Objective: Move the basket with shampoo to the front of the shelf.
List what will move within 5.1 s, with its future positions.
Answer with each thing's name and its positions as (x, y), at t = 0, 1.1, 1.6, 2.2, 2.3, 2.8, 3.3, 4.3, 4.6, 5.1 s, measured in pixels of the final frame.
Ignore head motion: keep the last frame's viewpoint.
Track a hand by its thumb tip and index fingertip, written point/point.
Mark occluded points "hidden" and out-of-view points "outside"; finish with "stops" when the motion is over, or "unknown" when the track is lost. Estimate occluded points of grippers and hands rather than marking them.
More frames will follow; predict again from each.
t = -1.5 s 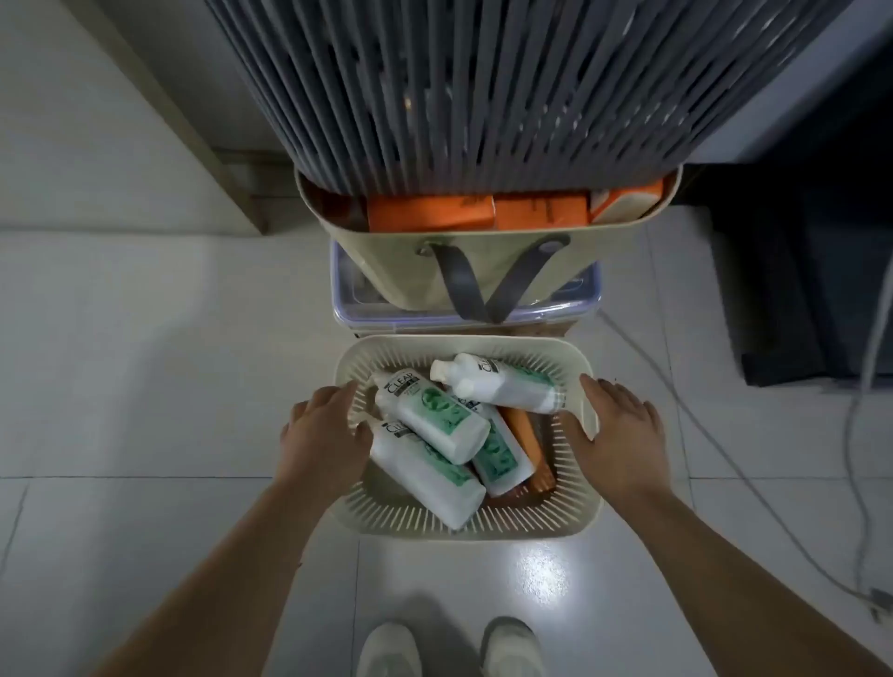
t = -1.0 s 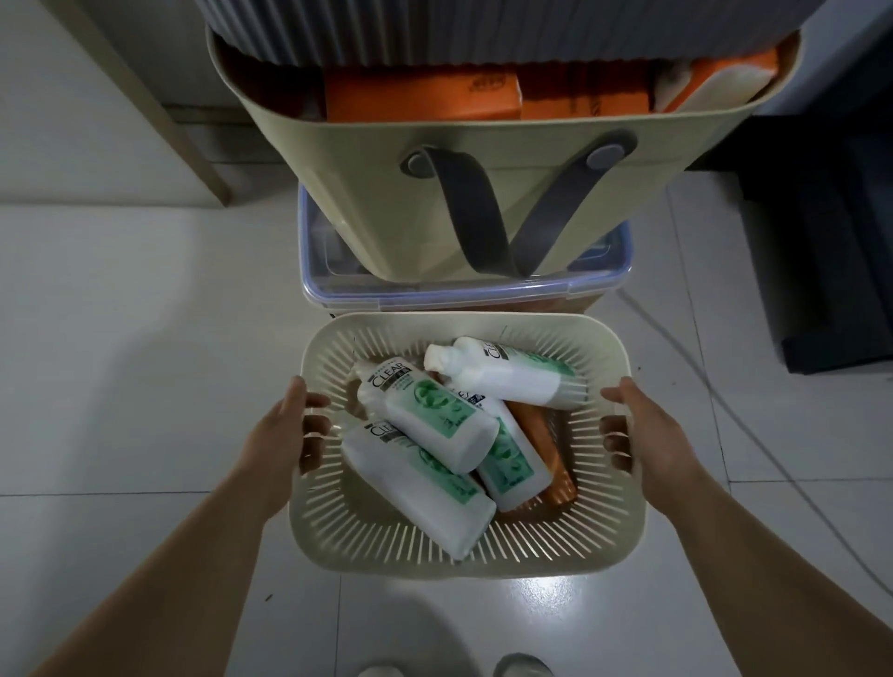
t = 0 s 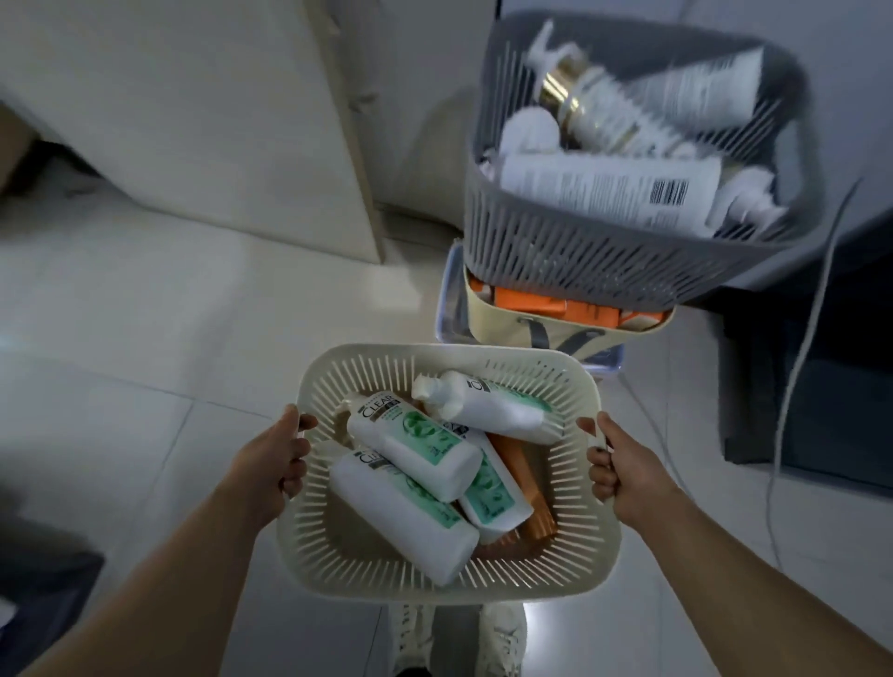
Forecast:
right hand: (597, 415)/(573, 425) outside unknown

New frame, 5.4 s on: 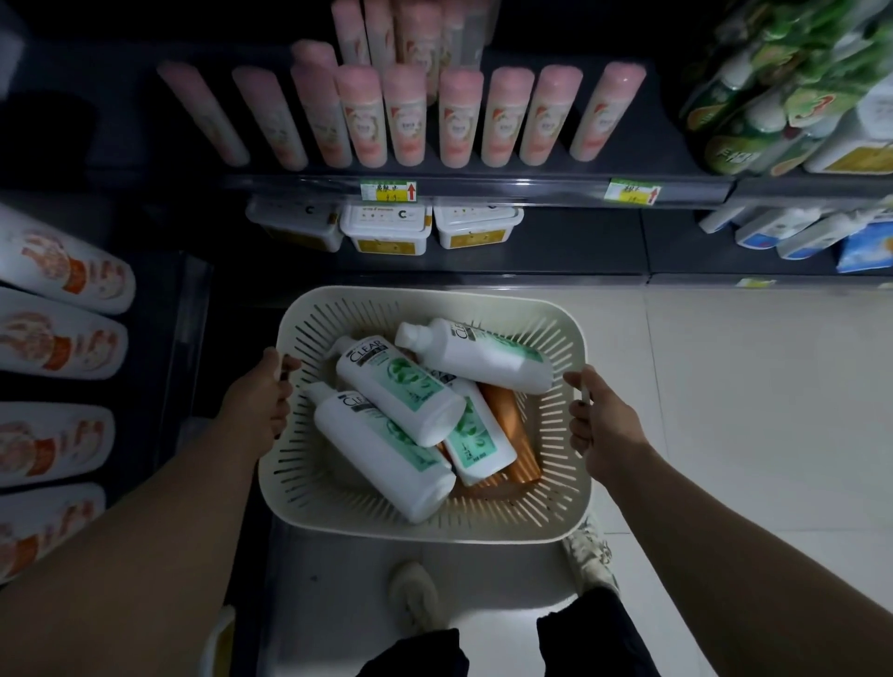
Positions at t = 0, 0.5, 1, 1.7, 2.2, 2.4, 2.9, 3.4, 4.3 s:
left hand: (274, 344)/(302, 367) (308, 349)/(282, 351) (487, 193)/(461, 147) unknown
right hand: (580, 373)/(559, 383) (571, 372)/(575, 374) outside unknown

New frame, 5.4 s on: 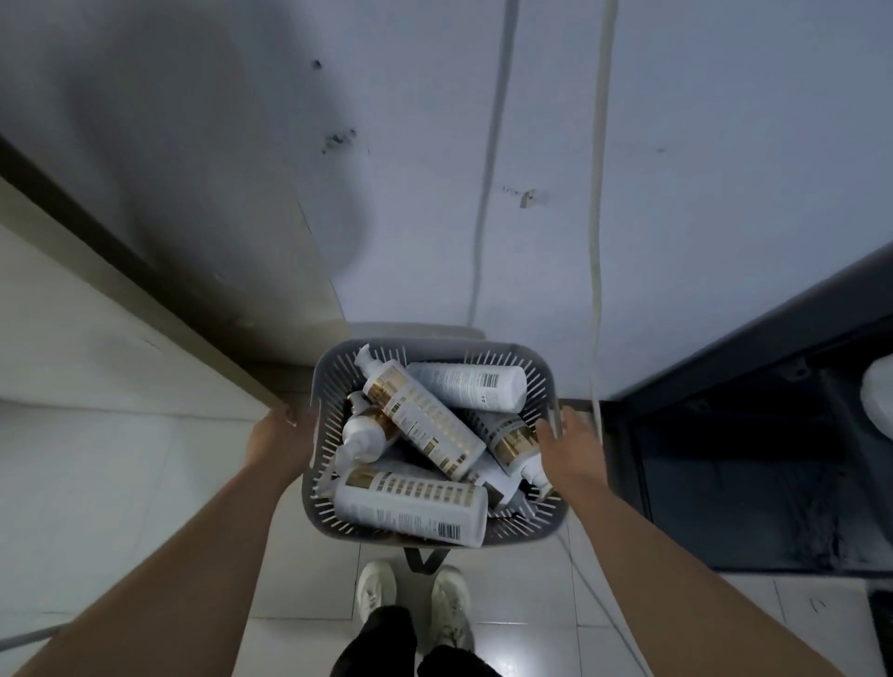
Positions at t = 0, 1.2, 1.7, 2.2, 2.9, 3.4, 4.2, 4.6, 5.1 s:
gray slotted basket: (434, 442) (428, 451) (360, 472) (283, 592) outside hidden hidden hidden hidden
left hand: (310, 406)/(302, 413) (291, 393)/(308, 402) (172, 451)/(186, 464) outside unknown
right hand: (542, 422)/(546, 421) (547, 393)/(529, 411) (478, 376)/(469, 405) (336, 423)/(342, 459) outside unknown

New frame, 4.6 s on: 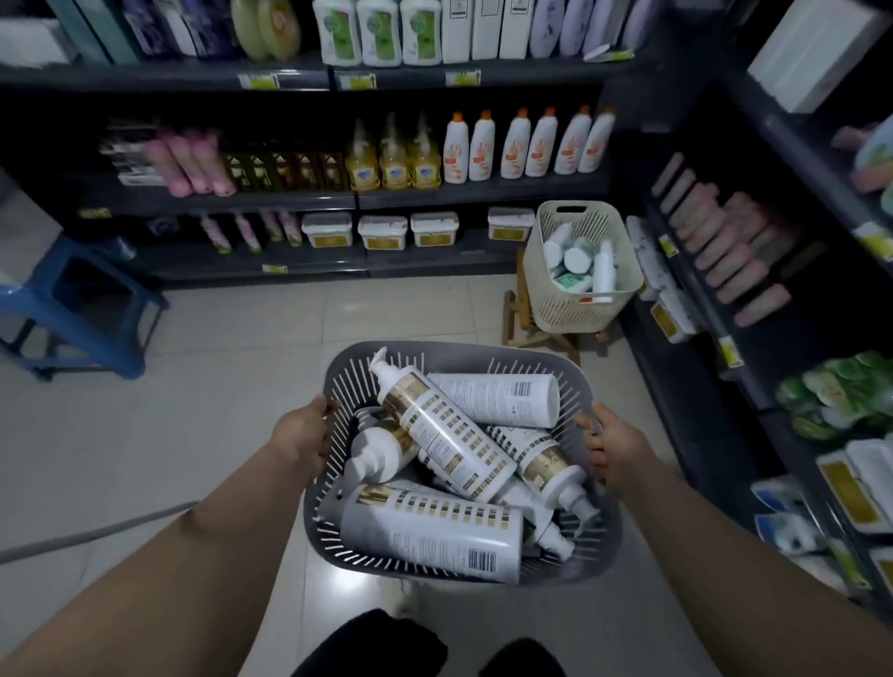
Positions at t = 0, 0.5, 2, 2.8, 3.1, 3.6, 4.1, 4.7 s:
gray slotted basket: (462, 461) (420, 313) (440, 236) (460, 286) (464, 295) stops
left hand: (329, 397)/(340, 409) (325, 267)/(333, 273) (425, 191)/(425, 200) (468, 247)/(464, 255) (472, 257)/(469, 264) (477, 262)/(474, 270) (473, 267)/(471, 277) (482, 278)/(480, 277)
right hand: (590, 402)/(570, 421) (533, 284)/(515, 305) (506, 272)/(492, 278) (496, 332)/(485, 328) (497, 338)/(487, 334) (497, 342)/(488, 339) (490, 346)/(482, 342) (482, 307)/(503, 308)

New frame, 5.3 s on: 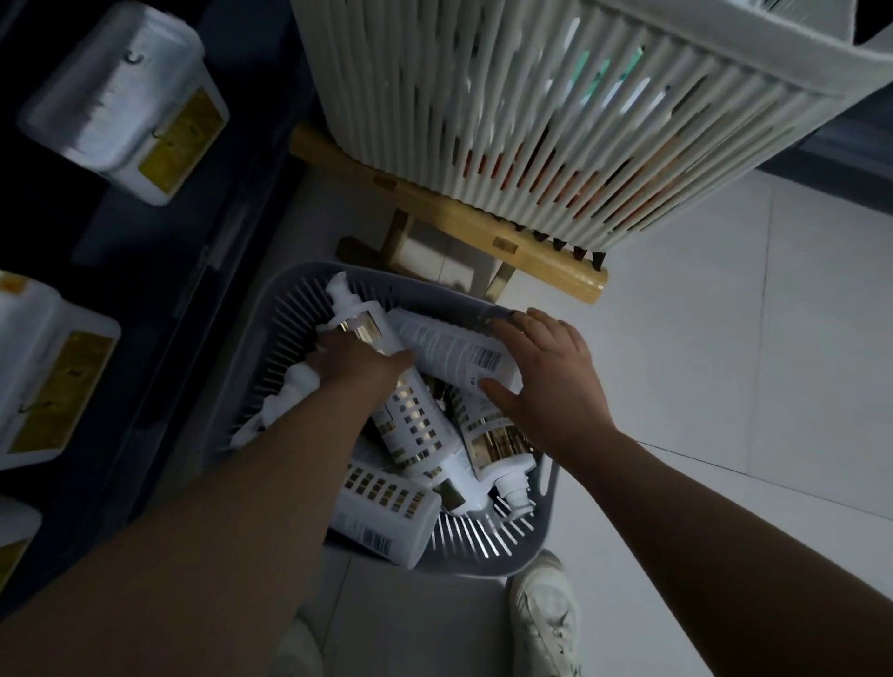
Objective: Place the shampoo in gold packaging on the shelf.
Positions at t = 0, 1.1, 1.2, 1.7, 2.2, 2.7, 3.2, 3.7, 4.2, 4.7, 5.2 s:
white and gold pump shampoo bottle: (391, 387) (184, 366) (143, 362) hidden hidden hidden hidden hidden hidden hidden hidden
white and gold pump shampoo bottle: (449, 352) (424, 351) (410, 349) hidden hidden hidden hidden hidden hidden hidden hidden
left hand: (413, 349)/(342, 335) (261, 347)/(188, 309) (235, 333)/(149, 293) unknown
right hand: (481, 377)/(492, 313) (437, 385)/(453, 330) (424, 389)/(447, 328) unknown

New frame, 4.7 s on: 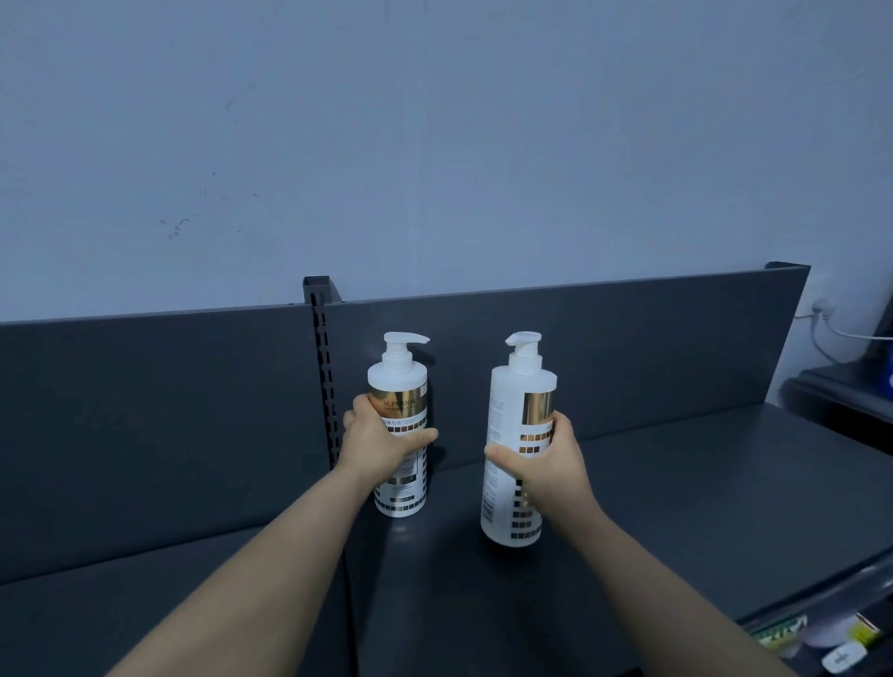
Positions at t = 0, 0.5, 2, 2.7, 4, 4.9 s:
white and gold pump shampoo bottle: (518, 452) (443, 476) (501, 559) hidden hidden hidden
left hand: (435, 433)/(383, 402) (350, 443)/(330, 419) outside outside outside outside
right hand: (485, 451)/(525, 420) (408, 478)/(461, 431) outside outside outside outside

